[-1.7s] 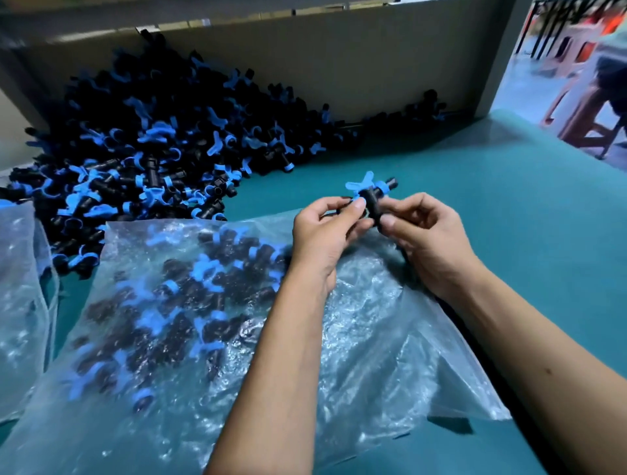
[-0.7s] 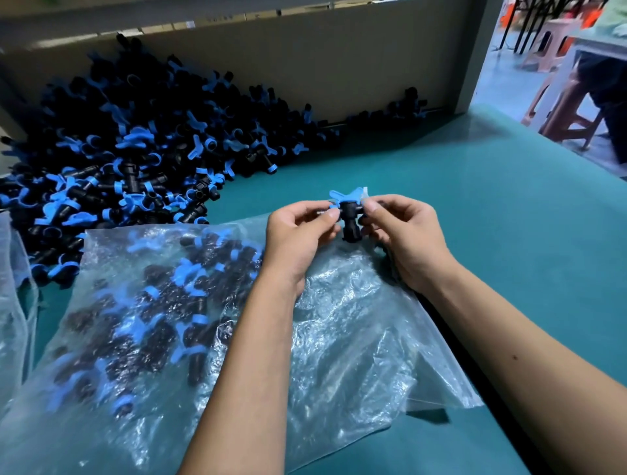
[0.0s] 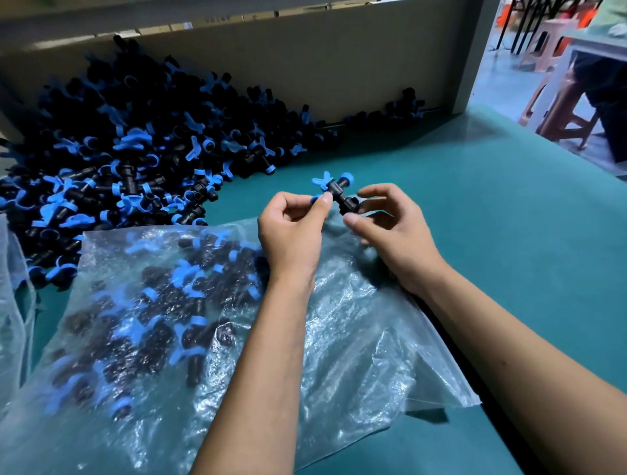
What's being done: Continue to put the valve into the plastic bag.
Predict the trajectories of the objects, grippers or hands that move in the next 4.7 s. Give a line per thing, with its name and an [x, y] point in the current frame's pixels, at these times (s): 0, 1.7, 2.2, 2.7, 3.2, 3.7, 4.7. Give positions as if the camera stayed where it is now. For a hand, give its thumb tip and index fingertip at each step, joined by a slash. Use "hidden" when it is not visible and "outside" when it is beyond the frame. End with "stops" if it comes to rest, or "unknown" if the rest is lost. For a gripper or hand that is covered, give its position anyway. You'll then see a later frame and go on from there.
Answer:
clear plastic zip bag: [230, 343] [230, 337] [230, 343] [230, 335] [243, 319] [245, 273] [230, 330]
left hand: [325, 198]/[316, 207] [340, 191]/[340, 194] [361, 199]/[357, 207] [341, 203]/[338, 212] [364, 192]/[355, 199] [366, 183]/[356, 198] [311, 182]/[316, 203]

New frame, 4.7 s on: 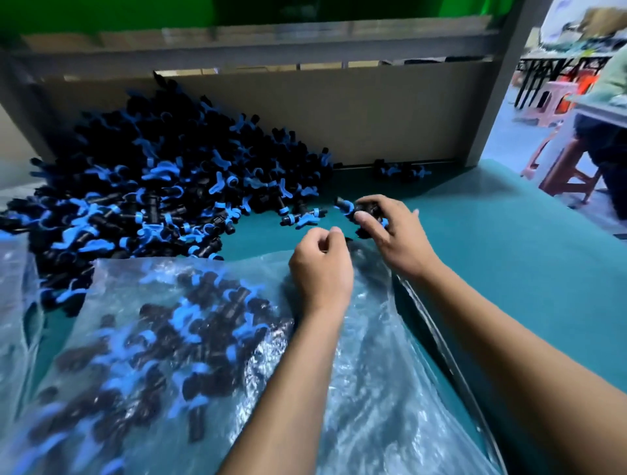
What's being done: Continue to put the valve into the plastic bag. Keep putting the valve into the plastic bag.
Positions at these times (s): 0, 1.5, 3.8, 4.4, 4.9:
clear plastic zip bag: [240, 377] [248, 395] [243, 392] stops
black valve with blue handle: [374, 221] [375, 272] hidden hidden hidden
black valve with blue handle: [357, 209] [377, 228] [377, 228] [372, 224] [352, 222]
left hand: [332, 229]/[335, 251] [369, 277]/[362, 274] [370, 264]/[366, 285] [374, 295]/[376, 289] [379, 291]/[376, 292]
right hand: [357, 213]/[355, 211] [383, 252]/[391, 270] [401, 260]/[385, 247] [382, 238]/[390, 224] [370, 244]/[356, 228]

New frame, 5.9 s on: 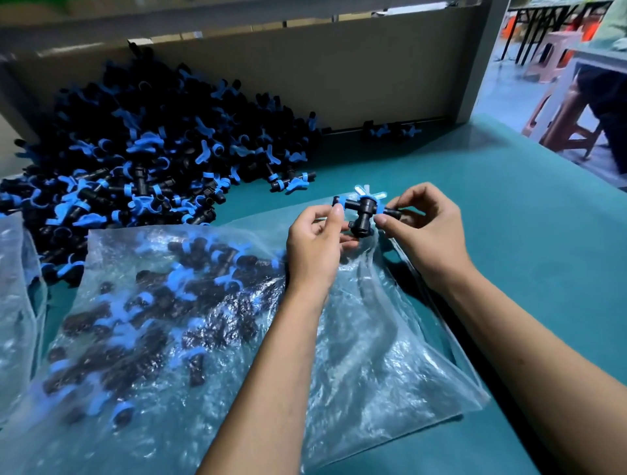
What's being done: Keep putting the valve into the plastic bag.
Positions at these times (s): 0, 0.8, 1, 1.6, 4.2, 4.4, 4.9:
clear plastic zip bag: [243, 343] [243, 343] [243, 343] [243, 343] [237, 341] [237, 338] [247, 311]
left hand: [336, 206]/[339, 215] [334, 216]/[329, 211] [338, 217]/[333, 212] [341, 215]/[335, 220] [341, 203]/[344, 221] [358, 221]/[358, 230] [358, 210]/[358, 220]
right hand: [376, 219]/[398, 211] [380, 213]/[383, 210] [384, 210]/[387, 206] [387, 205]/[396, 200] [380, 233]/[377, 243] [416, 217]/[394, 208] [393, 162]/[405, 152]

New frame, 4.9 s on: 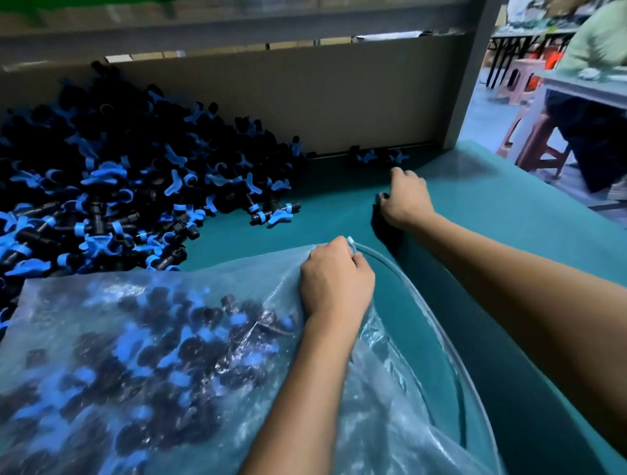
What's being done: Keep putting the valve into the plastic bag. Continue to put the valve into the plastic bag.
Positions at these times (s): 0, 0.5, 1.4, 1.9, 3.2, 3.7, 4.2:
clear plastic zip bag: [220, 377] [239, 339] [201, 422] stops
black valve with blue handle: [396, 157] [398, 156] [364, 251] [375, 281] [372, 276] [366, 264] [411, 231]
left hand: [348, 250]/[349, 263] [349, 246]/[345, 263] [350, 277]/[348, 257] [360, 296]/[349, 269] [343, 274]/[340, 282] [340, 254]/[344, 280] [350, 304]/[346, 305]
right hand: [382, 193]/[395, 182] [375, 180]/[379, 155] [383, 232]/[386, 246] [393, 241]/[388, 261] [395, 242]/[392, 260] [351, 282]/[366, 264] [424, 230]/[390, 251]

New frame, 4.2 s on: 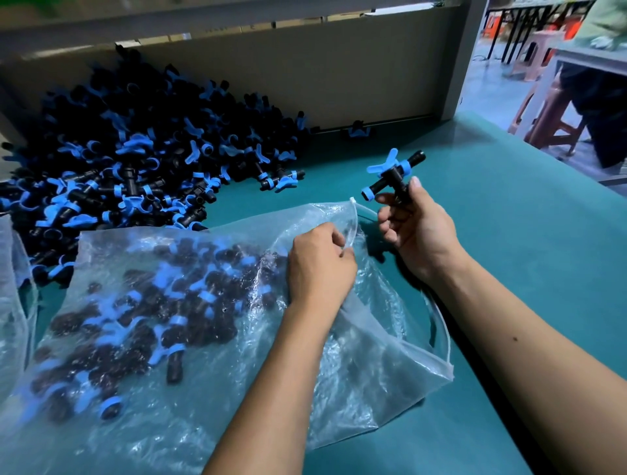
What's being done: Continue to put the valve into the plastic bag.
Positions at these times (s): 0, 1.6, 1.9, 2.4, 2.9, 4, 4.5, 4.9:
clear plastic zip bag: [225, 333] [227, 331] [224, 323] [242, 280] [245, 278] [229, 334] stops
black valve with blue handle: [359, 130] [359, 130] [359, 130] [359, 130] [357, 140] [353, 220] [357, 214] [352, 222]
left hand: [346, 248]/[342, 247] [344, 210]/[346, 208] [352, 231]/[354, 232] [351, 191]/[345, 206] [347, 190]/[344, 205] [344, 226]/[338, 220] [335, 212]/[327, 223] [349, 217]/[339, 227]
right hand: [409, 181]/[379, 201] [361, 222]/[347, 221] [385, 177]/[372, 173] [354, 158]/[358, 136] [349, 153]/[355, 138] [363, 217]/[357, 206] [379, 198]/[384, 200] [357, 217]/[367, 211]

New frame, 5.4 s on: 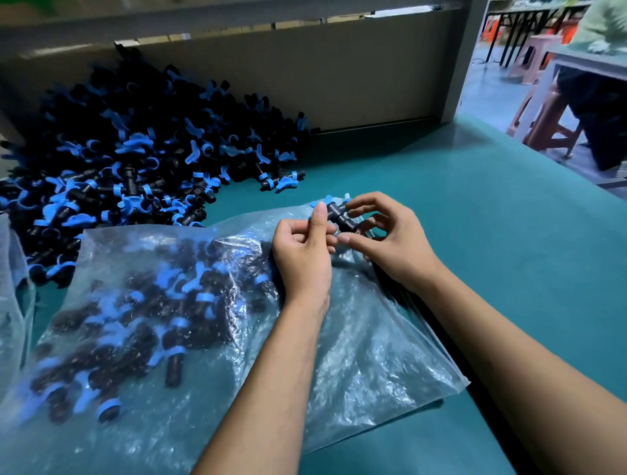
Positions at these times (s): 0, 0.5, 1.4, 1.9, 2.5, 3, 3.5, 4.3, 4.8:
clear plastic zip bag: [230, 335] [230, 335] [224, 331] [219, 328] [219, 330] [223, 338] [230, 335] [219, 336] [219, 336]
black valve with blue handle: [336, 214] [382, 187] hidden hidden hidden hidden hidden hidden hidden
black valve with blue handle: [283, 181] [283, 181] [283, 181] [283, 181] [283, 181] [283, 181] [282, 182] [349, 225] [344, 216]
left hand: [317, 207]/[314, 228] [373, 243]/[344, 241] [324, 195]/[319, 187] [338, 195]/[332, 188] [322, 211]/[325, 203] [282, 216]/[285, 213] [283, 228]/[287, 223] [334, 210]/[338, 203] [331, 221]/[328, 209]
right hand: [341, 235]/[351, 212] [405, 187]/[391, 201] [330, 254]/[336, 244] [328, 261]/[327, 272] [354, 247]/[335, 253] [326, 168]/[314, 164] [303, 200]/[276, 182] [355, 204]/[356, 212] [354, 215]/[354, 208]

